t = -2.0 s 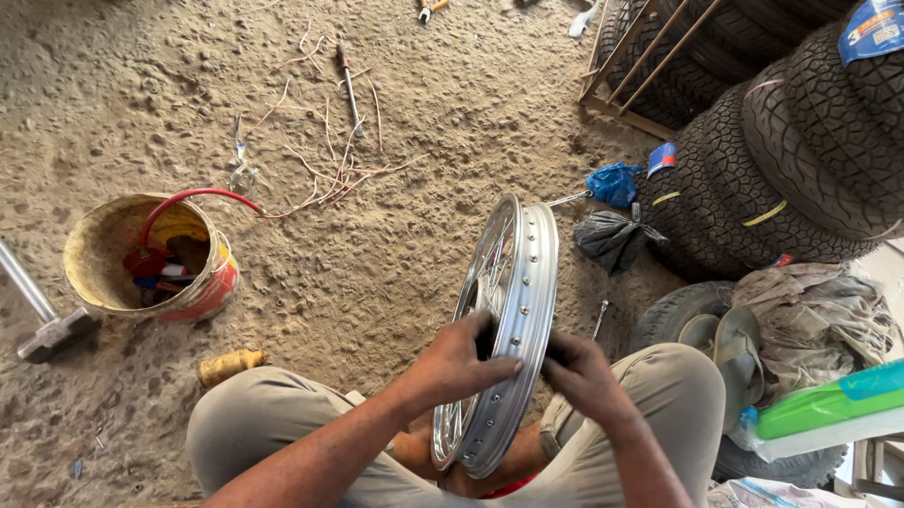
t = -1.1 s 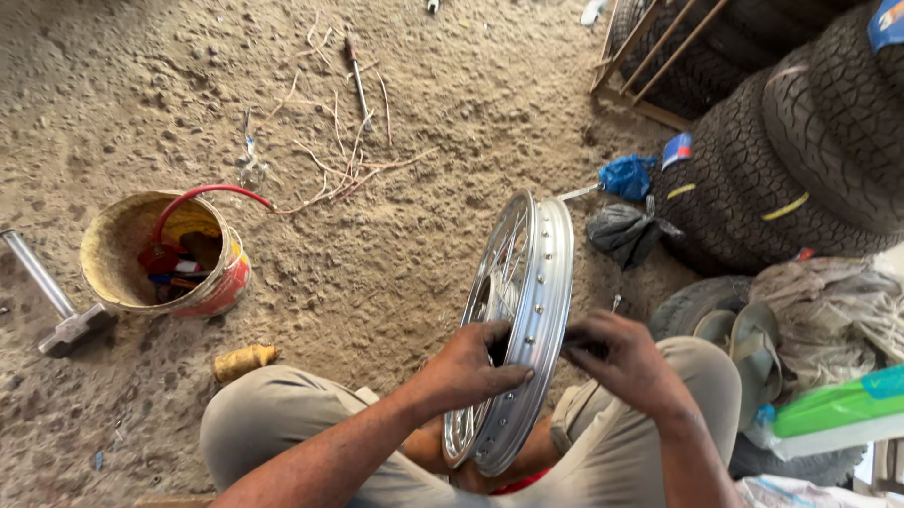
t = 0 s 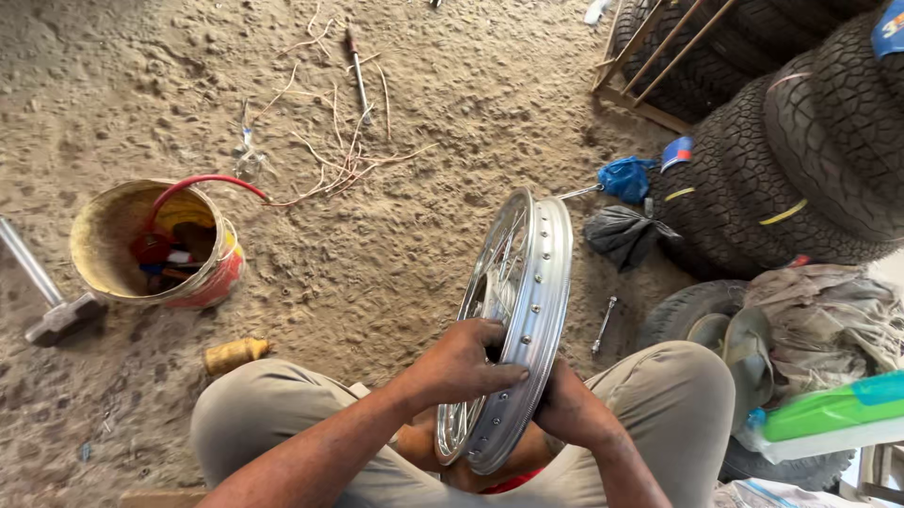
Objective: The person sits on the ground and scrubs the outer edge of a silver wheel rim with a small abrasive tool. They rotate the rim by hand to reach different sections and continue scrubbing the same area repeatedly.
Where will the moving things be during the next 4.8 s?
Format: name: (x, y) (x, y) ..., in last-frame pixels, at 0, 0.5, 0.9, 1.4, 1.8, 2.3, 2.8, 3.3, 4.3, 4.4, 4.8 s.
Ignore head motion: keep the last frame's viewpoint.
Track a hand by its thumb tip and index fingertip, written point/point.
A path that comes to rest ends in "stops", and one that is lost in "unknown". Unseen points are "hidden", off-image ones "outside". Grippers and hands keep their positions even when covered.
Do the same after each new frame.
left hand: (522, 376)/(524, 359) (525, 374)/(530, 357) (522, 371)/(500, 389) (517, 311)/(516, 318) (532, 323)/(513, 328) (530, 324)/(532, 328) (528, 325)/(519, 339) (526, 333)/(519, 342) (519, 304)/(510, 327) (512, 295)/(512, 313) (518, 333)/(505, 312)
right hand: (523, 384)/(519, 352) (530, 396)/(522, 375) (539, 373)/(530, 365) (526, 350)/(515, 350) (529, 353)/(523, 354) (552, 290)/(538, 290) (564, 325)/(555, 346) (540, 377)/(536, 392) (539, 373)/(521, 372) (527, 364)/(517, 352) (554, 349)/(544, 359)

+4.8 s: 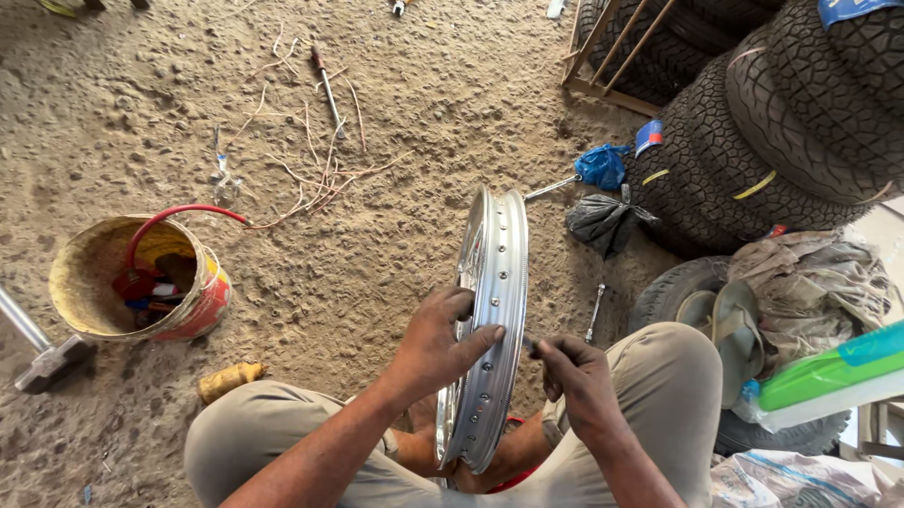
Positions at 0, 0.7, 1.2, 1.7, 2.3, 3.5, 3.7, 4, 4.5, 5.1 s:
small dark abrasive tool: (531, 344) (530, 345) (532, 350) (534, 355) (531, 402) (556, 345) (555, 346) (563, 325) (556, 343) (559, 331)
left hand: (498, 332)/(484, 312) (502, 326)/(511, 323) (510, 329)/(519, 324) (495, 333)/(500, 336) (498, 329)/(504, 329) (504, 375)/(498, 352) (502, 375)/(501, 353) (506, 372)/(507, 350) (505, 373)/(506, 358) (501, 371)/(499, 352)
right hand: (539, 343)/(530, 355) (539, 312)/(543, 332) (535, 290)/(528, 282) (548, 349)/(551, 362) (537, 412)/(542, 397) (554, 352)/(546, 339) (548, 351)/(542, 341) (554, 336)/(553, 311) (553, 351)/(547, 331) (552, 353)/(547, 336)

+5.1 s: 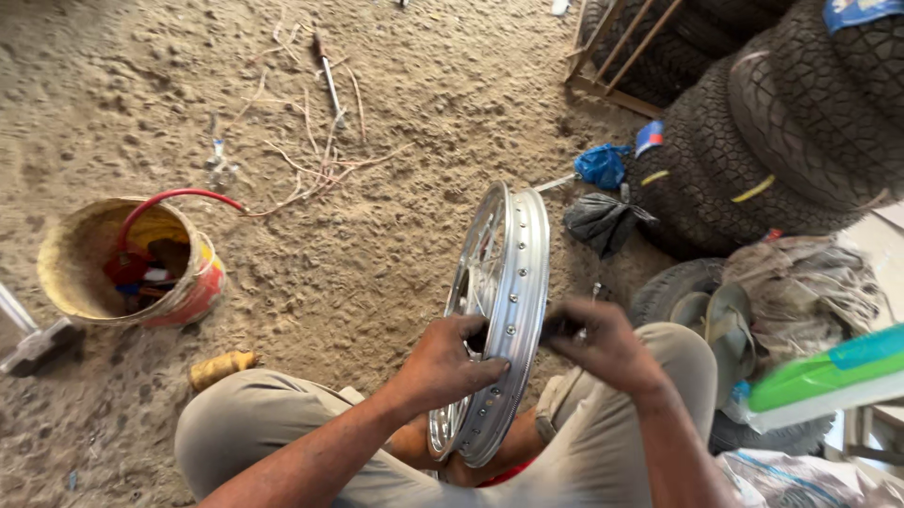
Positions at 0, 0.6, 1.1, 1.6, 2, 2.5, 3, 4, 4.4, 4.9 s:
small dark abrasive tool: (557, 327) (556, 329) (543, 368) (545, 380) (545, 386) (544, 393) (552, 379) hidden hidden hidden
left hand: (499, 366)/(497, 346) (501, 366)/(500, 346) (505, 370)/(498, 333) (494, 398)/(504, 373) (493, 397)/(498, 377) (495, 395)/(498, 375) (500, 397)/(503, 369) (503, 359)/(509, 356) (503, 359)/(490, 335) (498, 354)/(500, 356)
right hand: (549, 349)/(544, 332) (544, 351)/(542, 333) (522, 379)/(513, 366) (523, 394)/(521, 382) (506, 406)/(496, 380) (527, 405)/(517, 387) (542, 397)/(533, 379) (519, 366)/(511, 356) (521, 352)/(513, 345) (529, 313)/(519, 325)

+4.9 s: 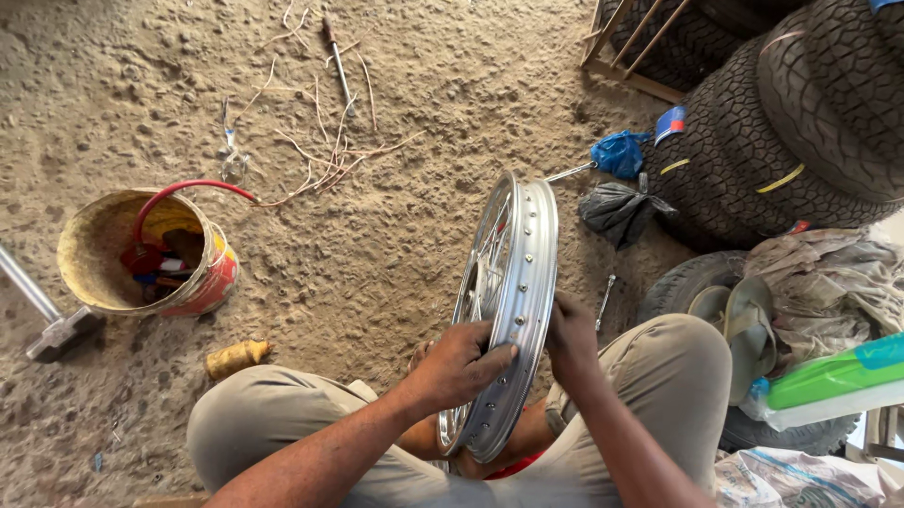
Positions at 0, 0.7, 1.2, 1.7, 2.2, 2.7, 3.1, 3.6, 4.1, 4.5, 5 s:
silver spoked wheel rim: (499, 316) (513, 302) (500, 314) (502, 309) (505, 315) (495, 305) (488, 300) (490, 306) (504, 315) stops
small dark abrasive tool: hidden hidden hidden hidden hidden (541, 310) (536, 315) (531, 321) (561, 326) (552, 342) (563, 305)
left hand: (509, 350)/(510, 351) (518, 348)/(516, 349) (510, 325)/(501, 341) (519, 331)/(499, 300) (521, 331)/(528, 319) (502, 322)/(512, 307) (491, 314)/(497, 315) (495, 314)/(505, 314) (518, 352)/(495, 303) (508, 357)/(499, 321) (507, 351)/(508, 332)
right hand: (541, 307)/(530, 319) (548, 279)/(535, 294) (503, 400)/(503, 408) (537, 340)/(526, 357) (560, 270)/(547, 284) (543, 275)/(535, 295) (516, 361)/(522, 389) (532, 294)/(534, 314) (567, 322)/(566, 320) (529, 343)/(525, 331) (551, 324)/(551, 302)

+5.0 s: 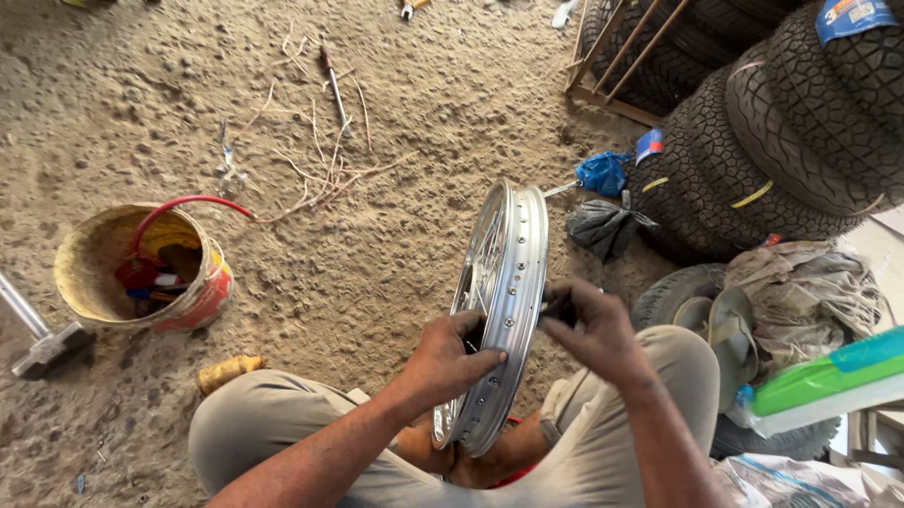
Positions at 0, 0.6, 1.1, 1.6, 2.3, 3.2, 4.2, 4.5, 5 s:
silver spoked wheel rim: (492, 316) (495, 319) (483, 326) (481, 312) (479, 308) (435, 312) (468, 304) (458, 315) (467, 306)
small dark abrasive tool: (552, 310) (557, 323) (547, 343) (536, 365) (522, 365) (509, 354) (528, 314) (487, 363) (470, 385)
left hand: (499, 354)/(500, 337) (503, 353)/(501, 335) (481, 378)/(476, 341) (463, 388)/(465, 371) (459, 385)/(460, 367) (440, 355)/(441, 354) (432, 337)/(436, 327) (428, 336)/(432, 334) (439, 326)/(448, 319)
right hand: (541, 329)/(541, 308) (547, 339)/(548, 328) (509, 365)/(501, 355) (517, 380)/(519, 366) (521, 371)/(524, 360) (494, 363)/(497, 354) (521, 317)/(518, 331) (496, 365)/(494, 370) (478, 378)/(473, 388)

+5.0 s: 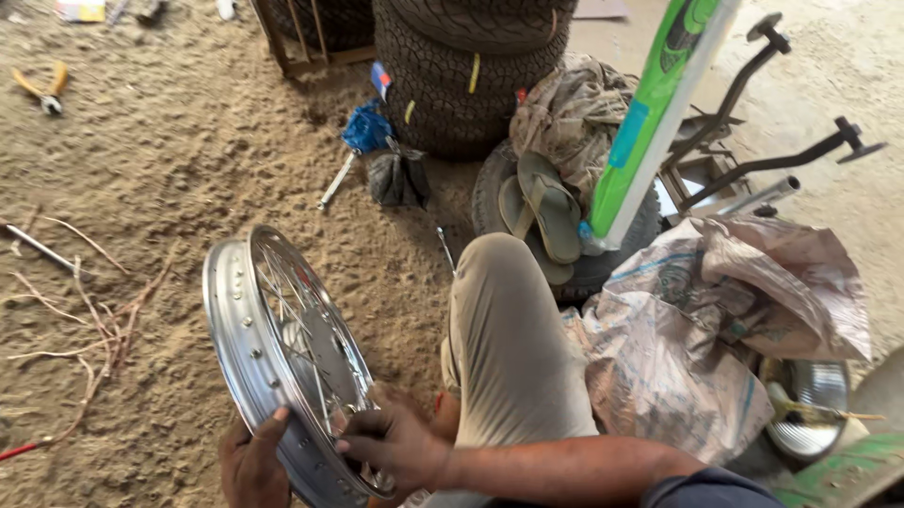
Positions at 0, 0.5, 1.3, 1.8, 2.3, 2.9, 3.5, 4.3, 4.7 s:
silver spoked wheel rim: (297, 370) (298, 386) (311, 379) (310, 379) (301, 382) (336, 397) (321, 373) (299, 388) (296, 387)
small dark abrasive tool: (343, 440) (345, 418) (349, 383) (344, 376) hidden hidden (362, 386) (369, 363) (363, 339)
left hand: (279, 414)/(289, 396) (293, 388)/(287, 369) (296, 392)/(319, 392) (291, 394)/(307, 388) (284, 394)/(302, 392) (293, 399)/(302, 382) (322, 406)/(323, 381) (329, 410)/(311, 385) (330, 412)/(324, 396)
right hand: (345, 429)/(350, 438) (324, 384)/(313, 388) (360, 376)/(361, 380) (355, 365)/(357, 367) (352, 381)/(367, 381) (331, 363)/(333, 323) (368, 393)/(357, 392) (358, 375)/(349, 366) (364, 357)/(349, 341)

